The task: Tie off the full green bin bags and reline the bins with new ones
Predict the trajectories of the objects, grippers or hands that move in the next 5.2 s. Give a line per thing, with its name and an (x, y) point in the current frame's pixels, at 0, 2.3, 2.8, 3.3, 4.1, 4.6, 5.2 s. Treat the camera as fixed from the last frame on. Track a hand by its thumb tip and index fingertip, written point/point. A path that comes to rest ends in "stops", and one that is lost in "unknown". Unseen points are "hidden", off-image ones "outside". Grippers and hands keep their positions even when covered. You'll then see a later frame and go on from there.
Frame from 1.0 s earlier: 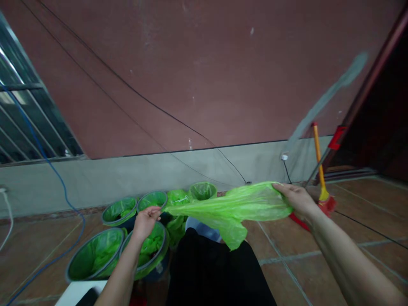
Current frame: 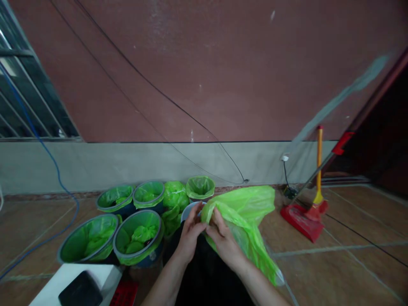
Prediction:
green plastic bin bag: (244, 219) (224, 234) (231, 229) (238, 253) (243, 240) (252, 241) (231, 264)
left hand: (204, 223)/(202, 204) (180, 215)/(178, 211) (183, 222)/(186, 221) (201, 231)/(192, 223) (208, 229)/(212, 235) (209, 241)/(210, 238) (196, 238)/(195, 234)
right hand: (207, 227)/(209, 203) (284, 289)/(268, 262) unknown

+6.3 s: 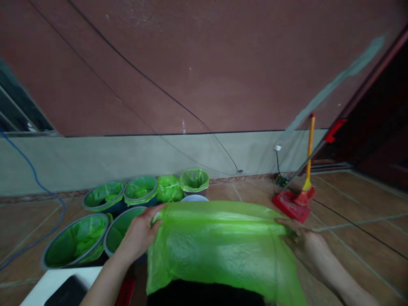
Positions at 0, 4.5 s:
green plastic bin bag: (220, 245) (199, 217)
left hand: (164, 221)/(166, 208) (188, 201)/(188, 202)
right hand: (283, 235)/(275, 222) (200, 200)/(201, 203)

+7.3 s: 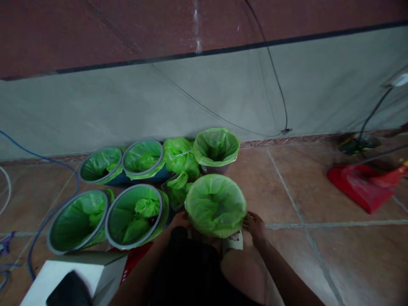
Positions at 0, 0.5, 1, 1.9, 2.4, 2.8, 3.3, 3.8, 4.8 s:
light grey round bin: (216, 212) (216, 212) (216, 212) (216, 212) (216, 208) (215, 212) (217, 216) (217, 221) (226, 219)
right hand: (245, 215)/(244, 214) (232, 234)/(233, 231) (240, 230)/(240, 228) (229, 231)/(223, 227) (244, 183)/(240, 184) (237, 194)/(236, 186) (226, 172)/(223, 172) (220, 182)/(219, 181) (221, 179)/(217, 179)

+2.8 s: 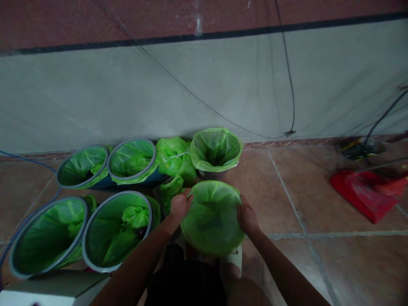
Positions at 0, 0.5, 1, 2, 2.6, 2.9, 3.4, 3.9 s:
green plastic bin bag: (213, 217) (214, 218) (214, 220) (219, 216) (216, 208) stops
light grey round bin: (213, 220) (214, 220) (214, 222) (219, 217) (216, 210) stops
left hand: (193, 196)/(191, 191) (207, 179)/(206, 178) (209, 189)/(211, 181) unknown
right hand: (239, 204)/(237, 194) (227, 180)/(223, 178) (220, 189)/(218, 188) (220, 187)/(216, 186) (231, 182)/(234, 174) (223, 176)/(218, 174) (228, 182)/(226, 180) (228, 175)/(225, 174)

